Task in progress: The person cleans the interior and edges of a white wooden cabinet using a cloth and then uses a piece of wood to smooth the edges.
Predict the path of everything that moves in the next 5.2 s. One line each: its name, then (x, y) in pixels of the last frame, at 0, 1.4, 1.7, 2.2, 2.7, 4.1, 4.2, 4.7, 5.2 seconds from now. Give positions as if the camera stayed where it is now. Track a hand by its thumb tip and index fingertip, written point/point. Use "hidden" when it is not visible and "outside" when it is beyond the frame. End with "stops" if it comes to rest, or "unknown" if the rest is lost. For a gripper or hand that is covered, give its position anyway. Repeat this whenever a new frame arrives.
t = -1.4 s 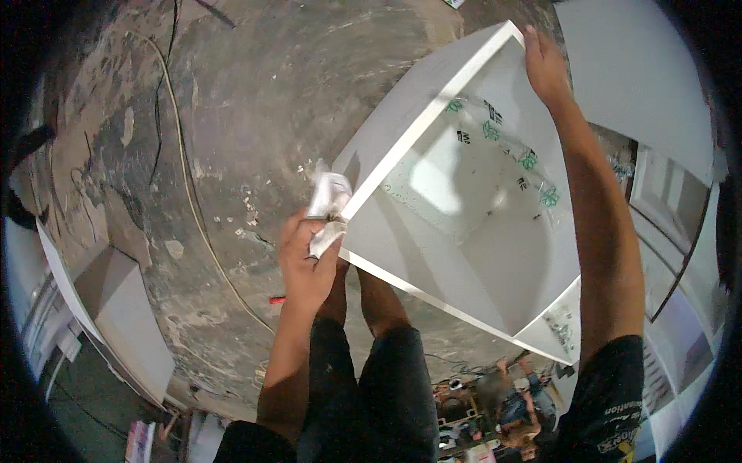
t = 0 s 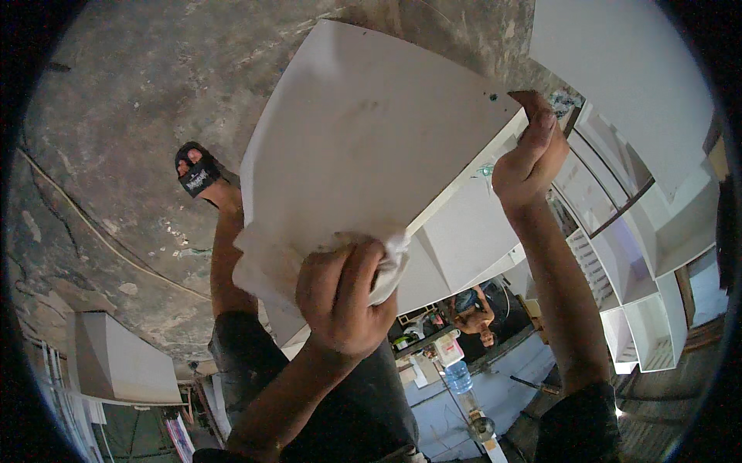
white cloth: (313, 260) (318, 222) (298, 240) (316, 227) (436, 106) (304, 237) (296, 256) (271, 323) (273, 299)
left hand: (373, 268)/(371, 249) (393, 286)/(398, 245) (372, 304)/(368, 270) (387, 287)/(378, 254) (548, 139)/(534, 124) (360, 271)/(351, 251) (349, 281)/(337, 261) (299, 328)/(283, 327) (371, 280)/(357, 257)
right hand: (547, 111)/(508, 103) (559, 116)/(513, 102) (562, 118)/(513, 105) (561, 120)/(515, 104) (544, 108)/(502, 88) (534, 94)/(510, 78) (533, 92)/(508, 77) (581, 75)/(560, 65) (542, 73)/(533, 67)

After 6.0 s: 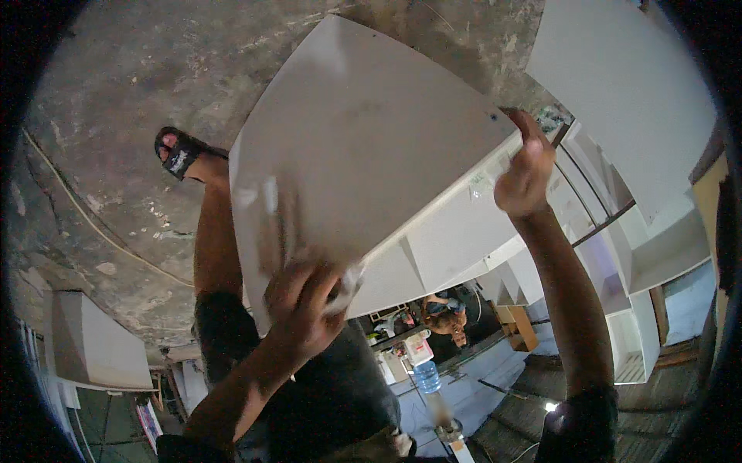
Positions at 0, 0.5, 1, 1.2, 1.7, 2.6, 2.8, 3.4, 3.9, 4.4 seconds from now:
white cloth: (290, 245) (295, 260) (361, 217) (337, 227) (312, 236) (326, 185) (338, 190) (329, 189) (293, 191) (190, 318)
left hand: (339, 292)/(335, 272) (355, 311)/(349, 284) (426, 269)/(430, 189) (412, 273)/(417, 181) (388, 244)/(383, 176) (472, 131)/(467, 83) (454, 163)/(456, 107) (459, 140)/(459, 82) (386, 210)/(371, 155) (172, 321)/(169, 316)
right hand: (528, 146)/(496, 108) (543, 151)/(496, 122) (508, 139)/(476, 123) (495, 126)/(473, 120) (483, 94)/(472, 98) (471, 74)/(454, 78) (475, 77)/(461, 85) (460, 75)/(451, 78) (478, 73)/(478, 67) (418, 82)/(465, 75)

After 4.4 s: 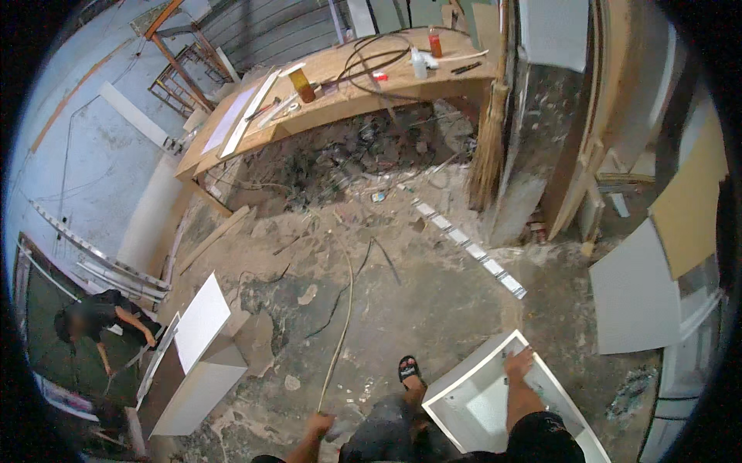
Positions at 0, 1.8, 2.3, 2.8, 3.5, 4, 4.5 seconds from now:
white cloth: (337, 427) hidden (509, 238) (534, 217) (558, 273) (571, 318) (609, 379)
left hand: (331, 415)/(325, 416) (478, 221)/(477, 221) (522, 244)/(519, 243) (551, 236)/(550, 235) (536, 257)/(533, 258) (573, 323)/(569, 322) (618, 378)/(612, 379)
right hand: (509, 351)/(529, 347) (542, 337)/(539, 339) (446, 380)/(438, 381) (513, 331)/(505, 338) (493, 345)/(481, 347) (481, 372)/(476, 376) (562, 426)/(550, 426)

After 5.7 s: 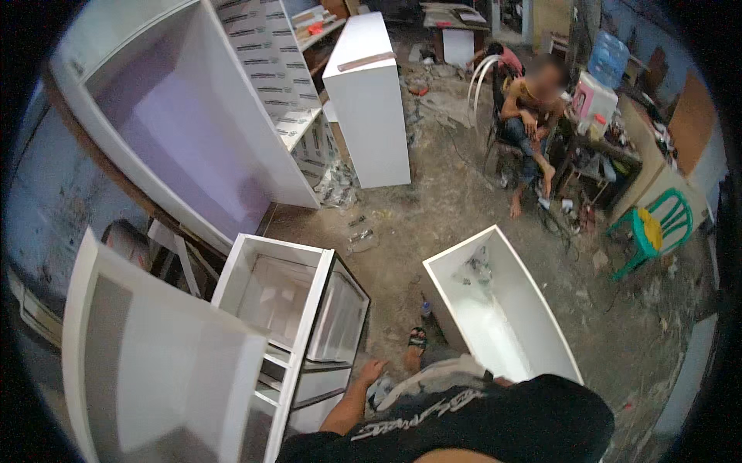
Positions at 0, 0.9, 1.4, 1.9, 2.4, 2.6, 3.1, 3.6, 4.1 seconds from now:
white cloth: (378, 389) (382, 109) (350, 95) (429, 229) (431, 367) (428, 367) (477, 318) (490, 431) outside
flat wooden sanding block: (365, 61) (365, 61) (360, 66) (469, 185) (456, 413) outside (371, 450) outside outside
left hand: (386, 359)/(383, 361) (376, 98)/(364, 90) (354, 71)/(340, 71) (440, 206)/(440, 215) (434, 376)/(449, 372) (437, 374)/(447, 374) (479, 335)/(482, 329) (490, 435)/(489, 436) outside
right hand: (480, 377)/(485, 379) (434, 322)/(432, 331) (417, 326)/(412, 335) (455, 249)/(458, 255) (457, 392)/(459, 400) (407, 453)/(403, 462) (374, 443)/(378, 443) outside outside

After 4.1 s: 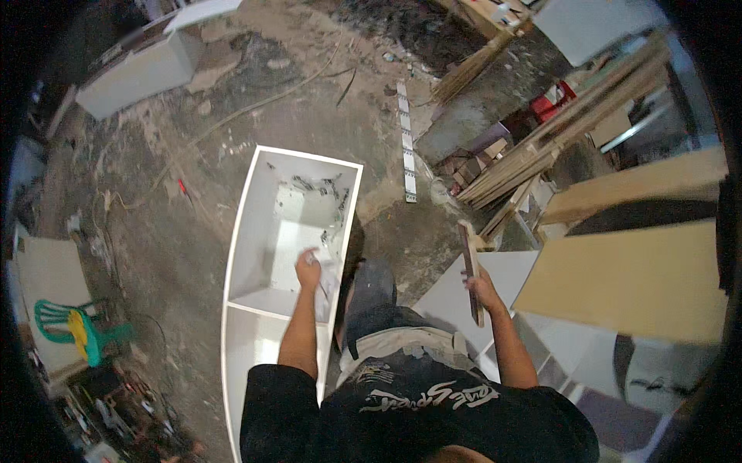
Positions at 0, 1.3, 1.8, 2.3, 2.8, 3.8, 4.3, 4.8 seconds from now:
flat wooden sanding block: (471, 273) (336, 169) (338, 177) (336, 172) (334, 170) (340, 174) (343, 178) (333, 171)
left hand: (313, 258)/(316, 249) (285, 157)/(286, 159) stops
right hand: (469, 283)/(465, 266) (351, 179)/(351, 177) (353, 188)/(354, 181) (350, 182)/(350, 174) (346, 178)/(347, 174) (355, 182)/(355, 176) (359, 184)/(360, 180) (346, 181)/(347, 175)

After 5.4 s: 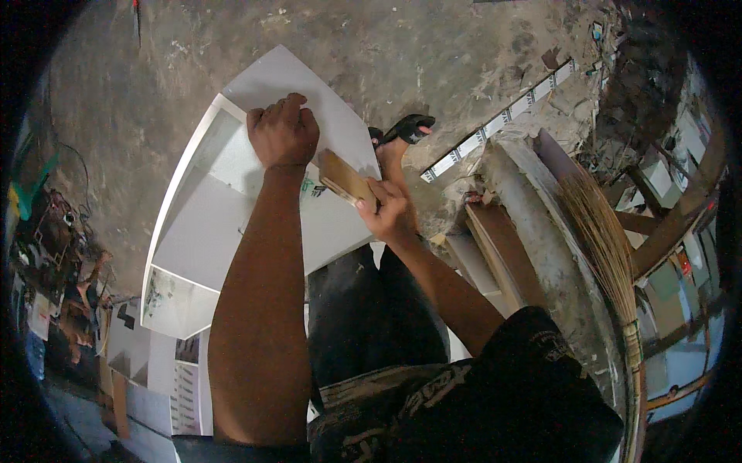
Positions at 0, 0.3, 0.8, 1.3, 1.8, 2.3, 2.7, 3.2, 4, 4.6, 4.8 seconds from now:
white cloth: hidden hidden hidden hidden hidden (328, 217) hidden hidden (247, 126) (236, 67) (244, 68)
flat wooden sanding block: (350, 182) (345, 185) (383, 208) (380, 207) (461, 226) (436, 220) (446, 220) (379, 216) (354, 195) (324, 170) (363, 195)
left hand: (299, 110)/(304, 101) (297, 111)/(302, 103) (298, 110)/(301, 103) (290, 106)/(293, 104) (346, 209)/(349, 201) (368, 246)/(374, 227) (353, 225)/(364, 212) (284, 149)/(274, 154) (231, 56)/(214, 60) (242, 51)/(231, 57) (250, 51)/(237, 60)
right hand: (364, 206)/(375, 185) (362, 206)/(369, 181) (386, 226)/(394, 211) (391, 229)/(395, 211) (466, 224)/(456, 231) (442, 220)/(436, 228) (453, 220)/(446, 232) (386, 244)/(405, 209) (360, 219)/(373, 200) (341, 204)/(352, 176) (357, 211)/(364, 188)

